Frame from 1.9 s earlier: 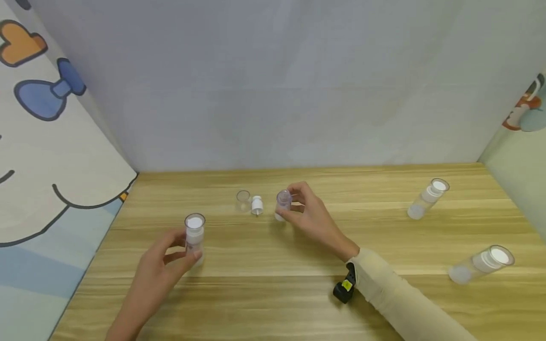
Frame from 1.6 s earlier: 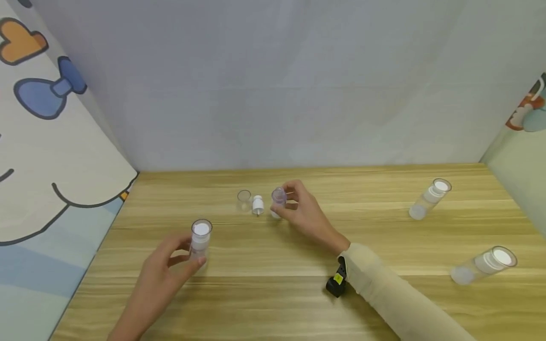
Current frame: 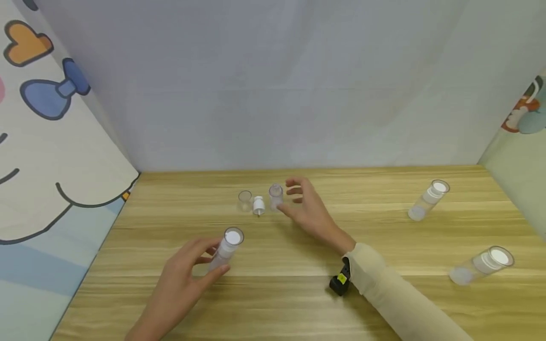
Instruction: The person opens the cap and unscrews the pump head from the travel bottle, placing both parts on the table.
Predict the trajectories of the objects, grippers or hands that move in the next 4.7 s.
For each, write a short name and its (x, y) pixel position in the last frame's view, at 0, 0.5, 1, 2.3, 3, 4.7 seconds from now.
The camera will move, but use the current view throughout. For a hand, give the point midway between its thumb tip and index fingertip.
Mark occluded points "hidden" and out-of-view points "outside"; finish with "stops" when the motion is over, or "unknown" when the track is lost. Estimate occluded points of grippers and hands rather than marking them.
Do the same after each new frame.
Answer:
clear travel bottle body: (220, 260) (231, 262) (252, 271) (288, 279) (288, 285) (279, 280)
clear plastic cap: (232, 240) (251, 244) (281, 257) (322, 276) (323, 283) (332, 276)
white pump head: (230, 243) (248, 247) (276, 259) (315, 276) (317, 283) (304, 279)
left hand: (229, 250) (242, 253) (263, 262) (295, 272) (295, 278) (282, 273)
right hand: (278, 191) (287, 205) (286, 242) (309, 274) (312, 282) (322, 272)

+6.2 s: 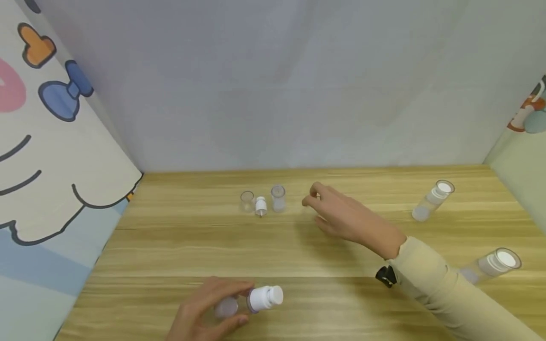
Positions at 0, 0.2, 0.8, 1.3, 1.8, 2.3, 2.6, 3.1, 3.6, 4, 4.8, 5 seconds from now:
clear travel bottle body: (234, 305) (236, 308) (235, 306) (241, 295) (251, 276) (262, 265) (274, 259) (282, 259) (291, 262) (293, 269) (287, 270) (289, 272)
white pump head: (265, 297) (268, 300) (266, 298) (275, 289) (285, 270) (296, 260) (301, 256) (313, 250) (314, 251) (311, 258) stops
left hand: (249, 292) (251, 295) (250, 294) (257, 286) (266, 269) (276, 259) (283, 255) (293, 252) (298, 257) (296, 261) stops
right hand: (304, 208) (301, 204) (297, 198) (295, 197) (307, 206) (303, 227) (300, 239) (301, 244) (303, 249) (303, 247) (298, 260) (297, 261)

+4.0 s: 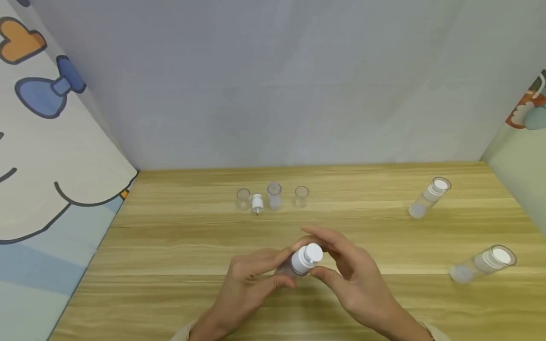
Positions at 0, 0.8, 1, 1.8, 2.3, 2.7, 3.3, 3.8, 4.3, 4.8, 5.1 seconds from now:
clear travel bottle body: (288, 268) (283, 269) (284, 271) (289, 273) (292, 274) (294, 279) (294, 277) (292, 282) (293, 287) (290, 281) (289, 281)
white pump head: (307, 258) (310, 262) (306, 262) (308, 266) (304, 264) (301, 265) (302, 271) (298, 274) (296, 279) (308, 278) (308, 275)
left hand: (292, 260) (293, 263) (292, 264) (296, 266) (296, 268) (294, 270) (296, 271) (295, 273) stops
right hand: (299, 246) (294, 260) (292, 261) (295, 266) (293, 264) (300, 257) (294, 273) (292, 269) (294, 266) (293, 270) (291, 271)

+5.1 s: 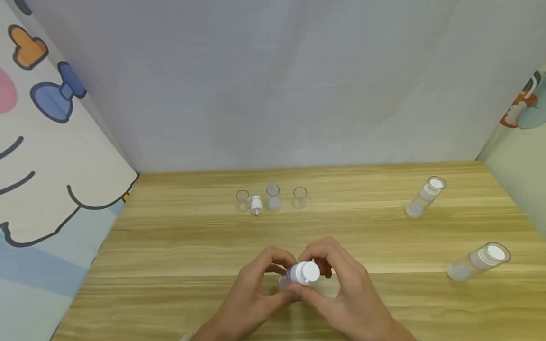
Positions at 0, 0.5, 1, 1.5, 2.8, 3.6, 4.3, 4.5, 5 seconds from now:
clear travel bottle body: (288, 279) (285, 278) (285, 275) (280, 276) (279, 277) (281, 274) (305, 248) (314, 236) (329, 214)
white pump head: (306, 273) (310, 274) (319, 263) (331, 222) (317, 199) (312, 201) (316, 198) stops
left hand: (296, 273) (296, 273) (290, 269) (283, 268) (283, 270) (284, 266) (305, 242) (312, 232) (327, 211)
right hand: (289, 269) (294, 272) (303, 262) (318, 218) (309, 197) (313, 194) (351, 202) (365, 202) (401, 207)

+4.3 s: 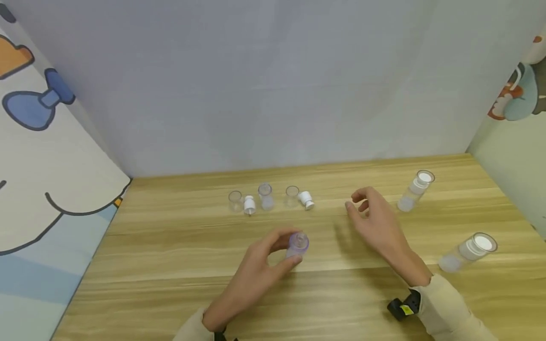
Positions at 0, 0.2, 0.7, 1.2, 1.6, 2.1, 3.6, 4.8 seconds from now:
clear travel bottle body: (297, 246) (305, 234) (320, 211) (335, 197) (337, 192) stops
clear travel bottle with white pump: (413, 194) (413, 194) (413, 194) (413, 194) (414, 193) (414, 193) (396, 197) (354, 233)
clear plastic cap: (422, 181) (422, 181) (422, 181) (422, 181) (423, 181) (421, 181) (404, 183) (341, 221)
left hand: (297, 240) (304, 230) (318, 209) (332, 193) (333, 187) (331, 186) (320, 177) (335, 219)
right hand: (342, 199) (356, 199) (392, 202) (405, 197) (402, 193) (403, 193) (387, 194) (346, 231)

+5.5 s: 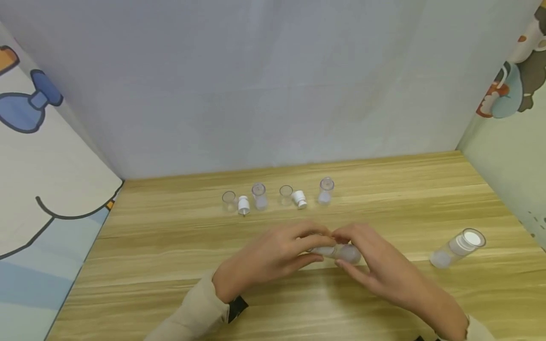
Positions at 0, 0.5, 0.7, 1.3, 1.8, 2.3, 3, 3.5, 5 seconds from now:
clear travel bottle with white pump: (340, 252) (331, 260) (330, 260) (331, 268) (334, 279) (328, 277) (346, 272) (344, 271) (339, 279)
clear plastic cap: (320, 249) (311, 259) (309, 259) (307, 266) (312, 278) (304, 274) (275, 269) (243, 251) hidden
left hand: (322, 248) (310, 262) (309, 262) (310, 267) (308, 286) (304, 275) (279, 266) (264, 246) (232, 218)
right hand: (327, 245) (319, 256) (321, 255) (319, 265) (321, 277) (319, 272) (338, 268) (338, 268) (333, 277)

